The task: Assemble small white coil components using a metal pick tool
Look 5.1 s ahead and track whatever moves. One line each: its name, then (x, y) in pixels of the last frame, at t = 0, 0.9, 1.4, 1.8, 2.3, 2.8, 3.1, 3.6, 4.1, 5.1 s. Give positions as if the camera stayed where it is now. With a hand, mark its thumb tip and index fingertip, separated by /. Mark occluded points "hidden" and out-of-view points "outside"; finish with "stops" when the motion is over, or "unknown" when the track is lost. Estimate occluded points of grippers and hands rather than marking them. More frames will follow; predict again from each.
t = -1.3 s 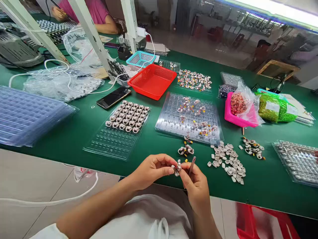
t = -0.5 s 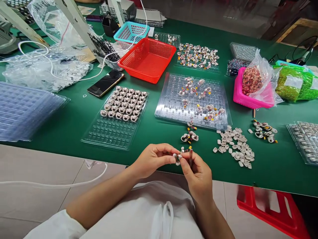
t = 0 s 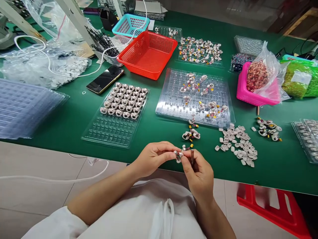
white earbud-like shell with wired parts: (178, 156) (178, 155) (181, 156) (182, 159) (184, 159) (183, 159) (180, 160) (176, 168) (176, 167) (176, 172)
metal tweezers pick tool: (192, 161) (190, 168) (195, 166) (192, 161) (198, 160) (196, 166) (192, 169) hidden hidden (193, 173)
left hand: (177, 155)/(182, 153) (177, 156)/(184, 154) (181, 160)/(181, 158) (181, 161)/(186, 159) (185, 163)/(187, 159) (182, 162)/(186, 159) (181, 163)/(182, 160) (178, 176)/(176, 164) (179, 177)/(177, 163) (180, 177)/(179, 172)
right hand: (183, 158)/(180, 156) (182, 161)/(178, 156) (182, 161)/(182, 157) (183, 162)/(180, 158) (186, 160)/(185, 157) (184, 162)/(183, 159) (184, 165)/(179, 160) (178, 170)/(174, 170) (179, 168)/(174, 169) (183, 164)/(173, 164)

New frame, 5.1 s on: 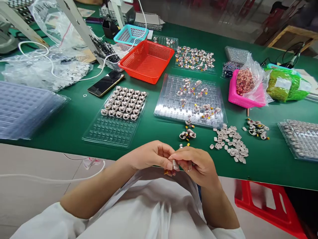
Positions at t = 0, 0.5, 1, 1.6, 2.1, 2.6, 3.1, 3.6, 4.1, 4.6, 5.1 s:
white earbud-like shell with wired parts: (174, 165) (179, 148) (180, 156) (178, 155) (176, 155) (177, 154) (177, 155) (176, 154) (177, 158) (182, 151) (180, 152)
metal tweezers pick tool: (189, 165) (193, 159) (196, 154) (192, 157) (190, 159) (185, 157) (189, 161) (190, 159) (186, 159) (188, 148) (186, 147)
left hand: (177, 169)/(177, 166) (182, 150)/(181, 146) (180, 158)/(183, 153) (177, 152)/(182, 151) (181, 154)/(182, 153) unknown
right hand: (180, 159)/(171, 157) (180, 157)/(181, 155) (186, 154)/(183, 154) (182, 157)/(180, 160) (181, 158)/(180, 156) (182, 161)/(181, 158) (184, 161)/(179, 159) (182, 157)/(177, 158) (182, 161)/(178, 162) (182, 151)/(181, 154) (180, 151)/(178, 155)

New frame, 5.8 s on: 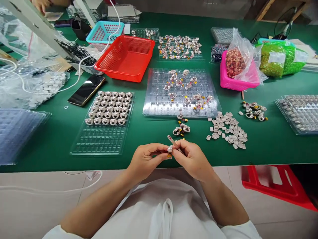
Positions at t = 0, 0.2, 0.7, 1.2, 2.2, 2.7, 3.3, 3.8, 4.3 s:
white earbud-like shell with wired parts: (170, 151) (167, 149) (170, 149) (167, 156) (164, 151) (165, 153) (166, 157) (168, 155) (168, 150)
metal tweezers pick tool: (176, 145) (175, 147) (183, 158) (168, 172) (207, 159) (202, 169) (197, 161) (207, 159) (209, 156)
left hand: (169, 156)/(171, 153) (168, 154)/(169, 151) (169, 153)/(169, 151) (167, 159)/(170, 157) (169, 150)/(169, 147) (169, 153)/(170, 146) (170, 157)/(171, 150) stops
right hand: (171, 151)/(172, 156) (170, 149)/(171, 157) (175, 157)/(170, 158) (173, 165)/(164, 160) (196, 157)/(190, 151) (190, 167)/(188, 162) (189, 162)/(185, 158) (196, 161)/(194, 158) (200, 152)/(190, 152)

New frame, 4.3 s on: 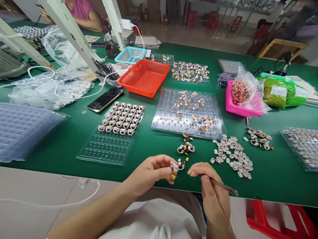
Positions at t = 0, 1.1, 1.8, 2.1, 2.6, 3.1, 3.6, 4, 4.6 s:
white earbud-like shell with wired parts: (174, 169) (176, 166) (174, 168) (172, 166) (173, 175) (173, 175) (174, 174) (172, 177) (175, 178)
metal tweezers pick tool: (214, 182) (190, 175) (186, 192) (192, 179) (196, 182) (202, 191) (193, 182) (197, 186) (200, 189)
left hand: (174, 171)/(177, 167) (174, 168)/(175, 168) (175, 172)/(173, 167) (174, 170)/(173, 166) (173, 177)/(176, 174) (170, 175)/(176, 172) (170, 175)/(176, 171) (166, 174)/(177, 174) (171, 175)/(179, 175)
right hand: (205, 176)/(195, 174) (179, 171)/(178, 174) (178, 179)/(176, 176) (179, 170)/(177, 171) (180, 176)/(178, 176) (187, 178)/(182, 181) (178, 175)/(177, 178) (180, 175)/(178, 173) (183, 177)/(182, 173)

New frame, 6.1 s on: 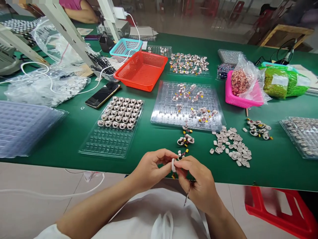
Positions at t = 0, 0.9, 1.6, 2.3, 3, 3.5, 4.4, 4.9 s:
white earbud-like shell with wired parts: (174, 165) (175, 161) (177, 160) (178, 159) (176, 158) (175, 160) (172, 166) (170, 158)
metal tweezers pick tool: (189, 188) (191, 175) (191, 172) (194, 163) (192, 168) (186, 187) (186, 195) (219, 163)
left hand: (176, 164)/(178, 161) (180, 162)/(181, 159) (178, 161)/(178, 159) (173, 161)/(179, 161) (172, 161)/(176, 161) (173, 165)/(176, 162) (173, 168)/(174, 167) (175, 160)/(175, 156)
right hand: (179, 170)/(172, 167) (179, 166)/(174, 164) (180, 166)/(178, 166) (178, 160)/(178, 162) (179, 162)/(176, 163) (179, 169)/(171, 166) (179, 175)/(167, 172) (208, 165)/(202, 161)

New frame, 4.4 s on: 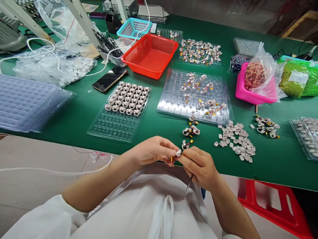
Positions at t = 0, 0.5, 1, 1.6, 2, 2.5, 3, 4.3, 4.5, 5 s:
white earbud-like shell with wired parts: (178, 153) (177, 146) (178, 144) (183, 144) (184, 144) (183, 144) (183, 144) (183, 148) stops
metal tweezers pick tool: (190, 180) (224, 154) (230, 166) (213, 162) (212, 163) (211, 161) (211, 159) (212, 158) (212, 158) (210, 154)
left hand: (180, 155)/(180, 154) (181, 148)/(181, 144) (184, 144)/(182, 141) (188, 145)/(186, 141) (189, 145)/(186, 141) (188, 145)/(185, 141) (189, 145)/(186, 142) (186, 151)/(188, 145) (186, 151)/(188, 146) (182, 149)/(188, 144)
right hand: (184, 162)/(173, 157) (213, 155)/(207, 151) (215, 161)/(211, 154) (197, 158)/(200, 152) (196, 158)/(200, 152) (197, 156)/(200, 151) (197, 154)/(200, 149) (199, 155)/(200, 149) (200, 154)/(202, 149) (199, 151)/(200, 147)

